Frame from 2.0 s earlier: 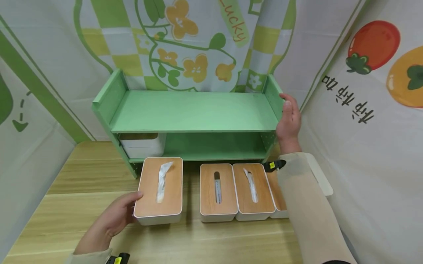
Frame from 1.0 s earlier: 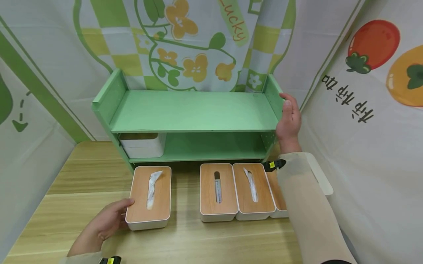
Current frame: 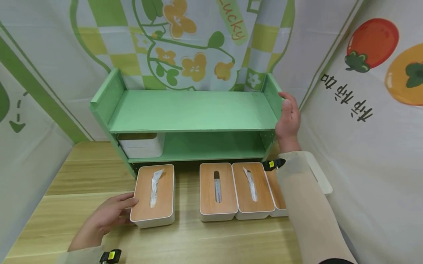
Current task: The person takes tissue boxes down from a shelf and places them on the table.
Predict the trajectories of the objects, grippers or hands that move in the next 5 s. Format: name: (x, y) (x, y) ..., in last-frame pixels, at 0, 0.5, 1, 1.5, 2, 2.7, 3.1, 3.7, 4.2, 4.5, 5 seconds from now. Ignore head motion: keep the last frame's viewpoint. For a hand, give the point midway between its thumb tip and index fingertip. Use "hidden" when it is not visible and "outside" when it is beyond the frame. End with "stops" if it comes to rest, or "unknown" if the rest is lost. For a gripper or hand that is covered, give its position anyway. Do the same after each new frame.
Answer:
white tissue box with orange-brown wooden lid: (153, 195) (169, 192) (177, 191) (181, 191) stops
white tissue box with pale bamboo lid: (142, 144) (142, 144) (142, 144) (142, 144) (142, 144) (142, 144) (142, 144) (143, 143) (144, 143) (147, 146) (150, 148)
left hand: (135, 195) (150, 192) (159, 191) (163, 191) (163, 192) (160, 186) (155, 155) (156, 138) (158, 147) (162, 150) (164, 146)

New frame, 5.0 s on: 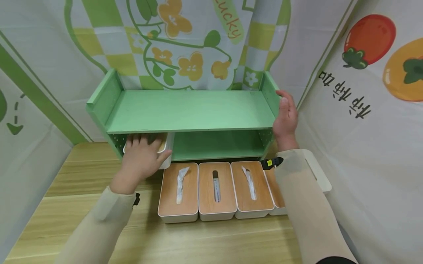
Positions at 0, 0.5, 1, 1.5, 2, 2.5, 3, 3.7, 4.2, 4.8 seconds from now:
white tissue box with pale bamboo lid: (148, 148) (151, 149) (155, 152) (156, 152) (155, 152) (154, 155) (154, 155) (153, 161) (150, 165) (141, 176)
left hand: (162, 146) (166, 146) (169, 151) (149, 146) (131, 150) (129, 155) (132, 154) (130, 160) (127, 165) (117, 176)

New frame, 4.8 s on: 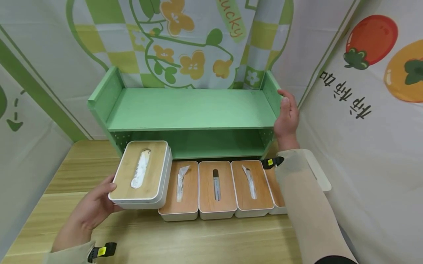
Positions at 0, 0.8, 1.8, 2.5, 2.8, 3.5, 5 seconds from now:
white tissue box with pale bamboo lid: (141, 174) hidden (127, 192) (130, 195) (131, 196) (136, 195) hidden

